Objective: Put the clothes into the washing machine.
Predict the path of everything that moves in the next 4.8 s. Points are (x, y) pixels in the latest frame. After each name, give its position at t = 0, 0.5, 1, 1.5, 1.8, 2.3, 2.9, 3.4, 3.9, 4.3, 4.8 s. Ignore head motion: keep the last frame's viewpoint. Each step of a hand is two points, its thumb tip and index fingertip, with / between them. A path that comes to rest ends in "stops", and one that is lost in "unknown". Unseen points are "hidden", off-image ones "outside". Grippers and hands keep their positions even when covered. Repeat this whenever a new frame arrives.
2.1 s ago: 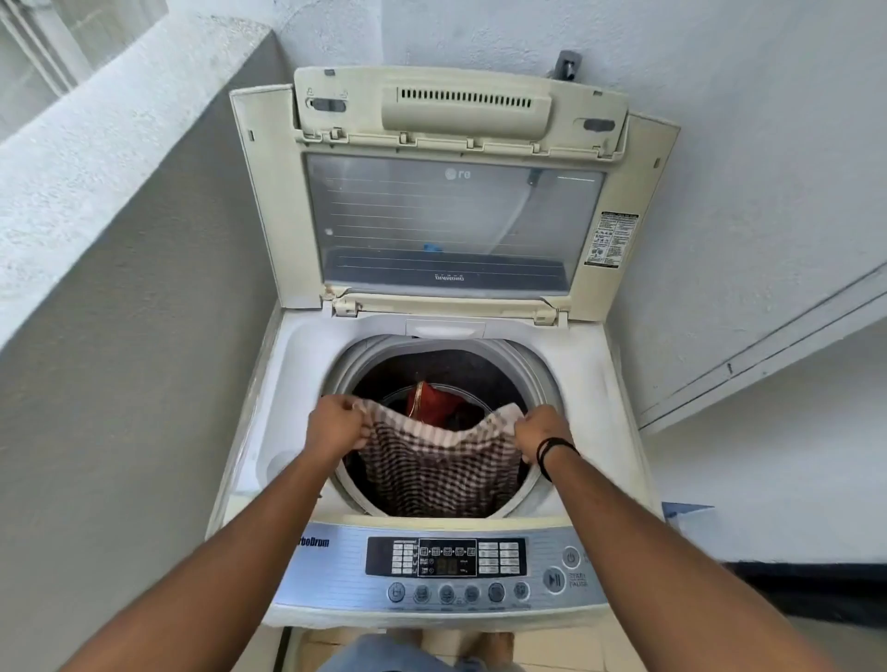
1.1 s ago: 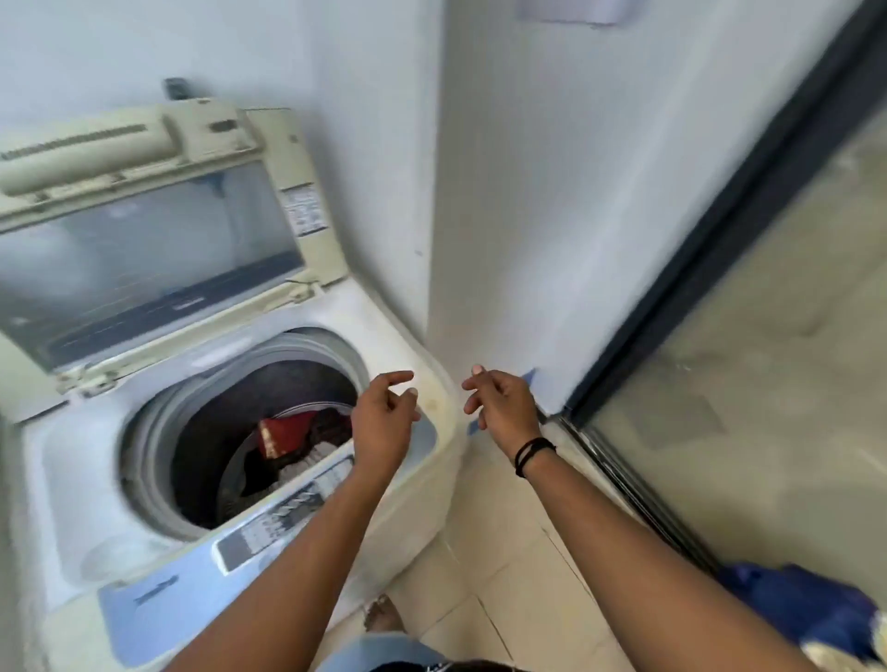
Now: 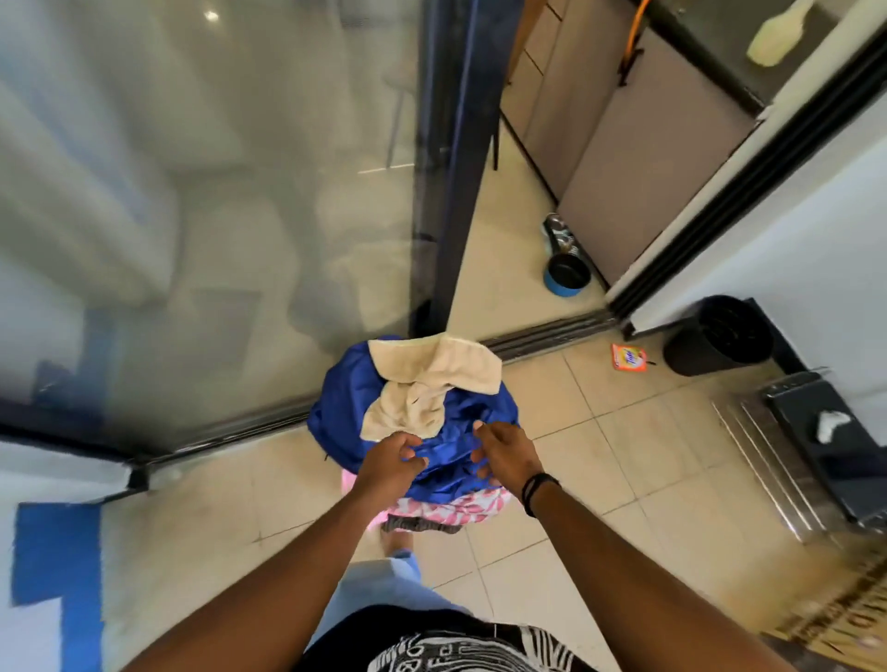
beige towel: (427, 380) (427, 380) (419, 386) (431, 379) (448, 409) (475, 363) (431, 379) (168, 584) outside hidden hidden
left hand: (424, 463)/(418, 448) (468, 398)/(454, 394) (468, 400)/(454, 390) (441, 383)/(444, 334) (427, 405)/(434, 387) (407, 341)/(407, 341) (364, 421)/(343, 420) outside unknown
right hand: (477, 426)/(475, 446) (498, 377)/(510, 375) (483, 368)/(485, 357) (472, 360)/(454, 357) (499, 366)/(483, 380) (546, 279)/(548, 282) (467, 256)/(476, 259) (172, 445)/(185, 433) unknown

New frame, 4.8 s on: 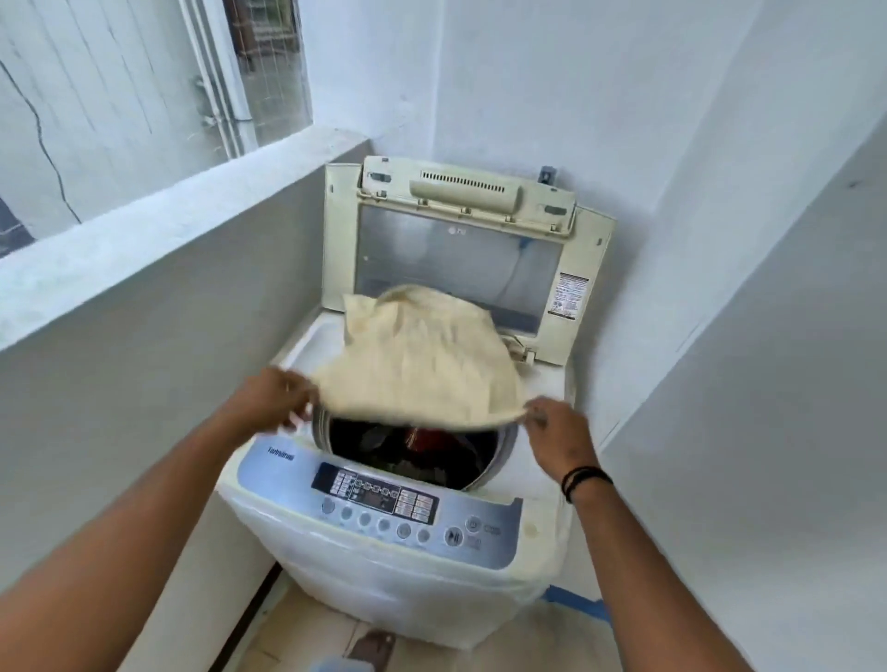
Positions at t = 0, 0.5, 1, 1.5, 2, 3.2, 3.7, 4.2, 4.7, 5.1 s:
beige towel: (420, 363) (398, 464) (413, 429) (419, 444) stops
left hand: (305, 393)/(309, 409) (328, 408)/(323, 417) (370, 382)/(353, 352) (404, 410)/(406, 408) (632, 605)/(577, 604) outside outside unknown
right hand: (529, 417)/(520, 416) (485, 453)/(481, 455) (483, 409)/(485, 395) (469, 425)/(472, 419) outside unknown

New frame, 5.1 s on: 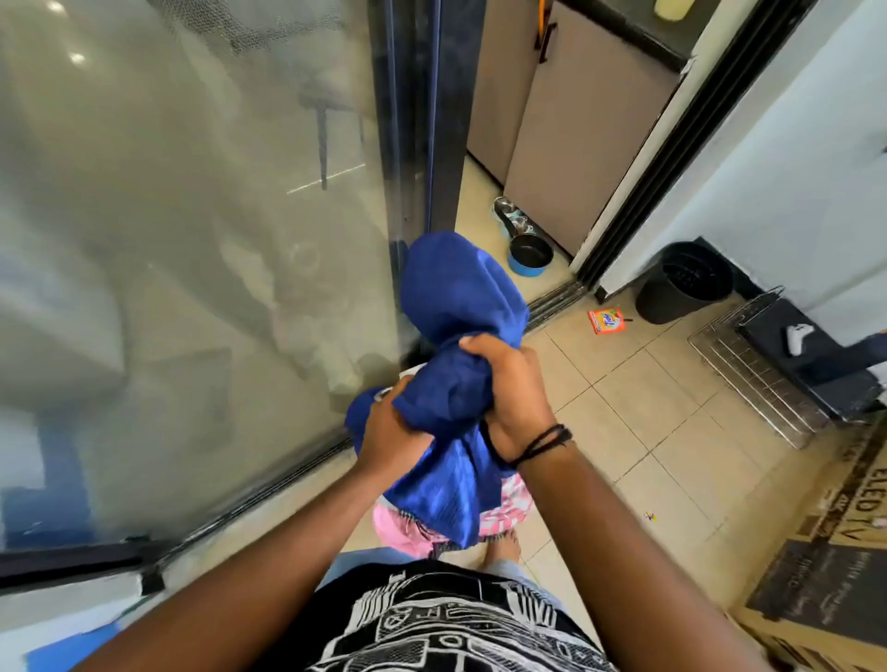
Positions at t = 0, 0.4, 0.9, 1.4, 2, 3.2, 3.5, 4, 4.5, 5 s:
blue satin garment: (450, 381) (462, 370) (466, 327) (461, 332) (426, 291) hidden hidden hidden outside outside
left hand: (432, 427)/(423, 378) (455, 316)/(447, 327) (422, 255)/(439, 279) (482, 387)/(414, 297) (439, 328)/(391, 312) unknown
right hand: (456, 339)/(455, 339) (444, 449)/(500, 350) (540, 347)/(534, 348) (520, 292)/(506, 286) (527, 321)/(494, 334) unknown

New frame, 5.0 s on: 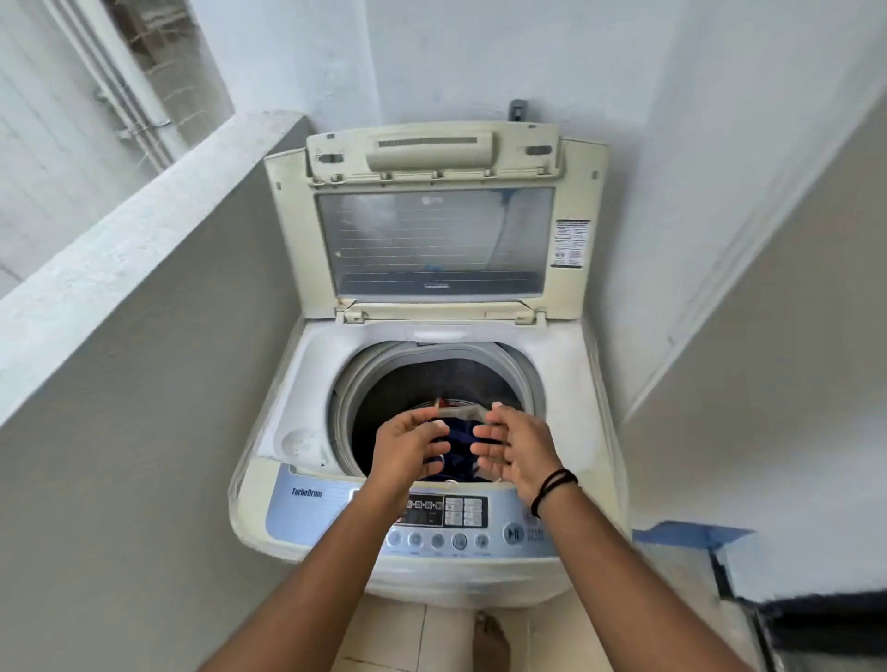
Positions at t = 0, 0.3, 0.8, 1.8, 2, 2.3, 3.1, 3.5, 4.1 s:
left hand: (445, 428)/(442, 416) (512, 532)/(518, 522) outside outside outside outside unknown
right hand: (492, 407)/(481, 420) (590, 550)/(574, 558) outside outside outside unknown

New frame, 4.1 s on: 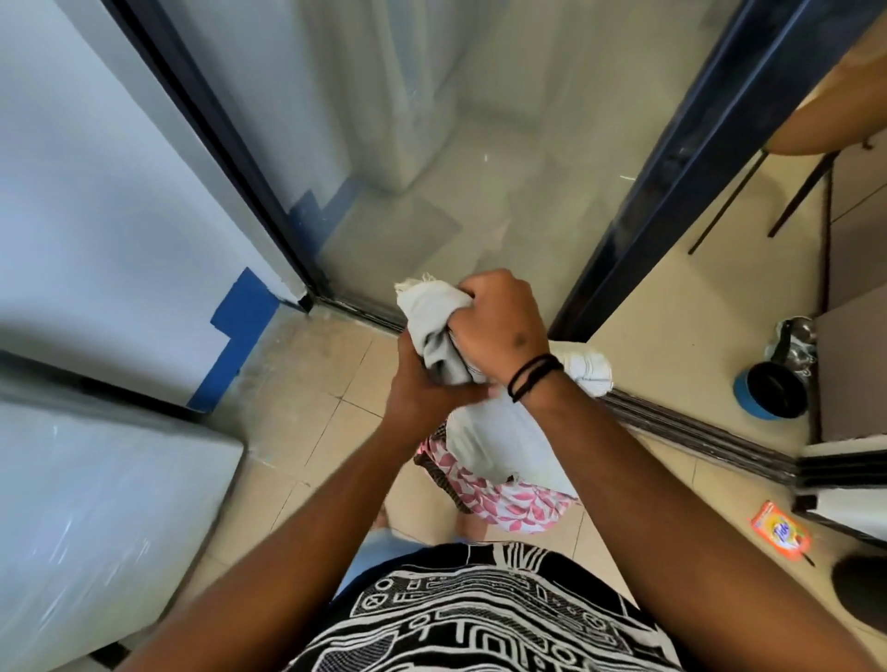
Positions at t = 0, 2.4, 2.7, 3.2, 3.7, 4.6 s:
light grey trousers: (492, 395) outside outside outside outside hidden
left hand: (496, 394)/(443, 326) outside outside outside outside (233, 433)/(216, 470)
right hand: (463, 312)/(471, 325) outside outside outside outside (237, 404)/(224, 416)

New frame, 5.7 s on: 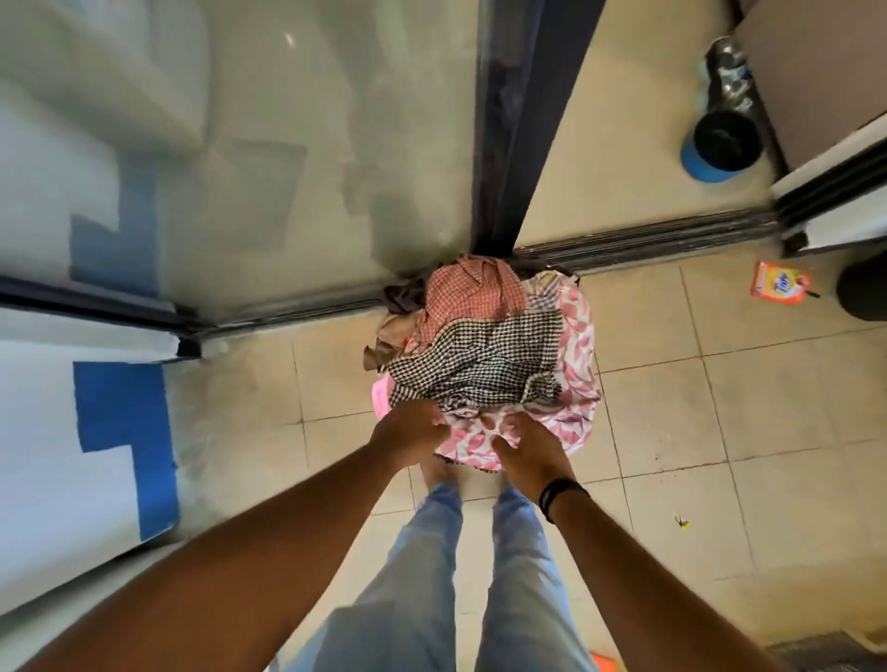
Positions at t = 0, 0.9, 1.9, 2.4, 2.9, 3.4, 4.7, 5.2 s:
black and cream checked cloth: (478, 360) (492, 358) (474, 424) (178, 597) outside hidden outside outside
left hand: (447, 428)/(439, 423) (471, 379)/(465, 366) (384, 534)/(386, 537) outside outside unknown
right hand: (494, 441)/(499, 423) (508, 382)/(483, 337) (581, 300)/(593, 294) (242, 430)/(278, 421) outside unknown

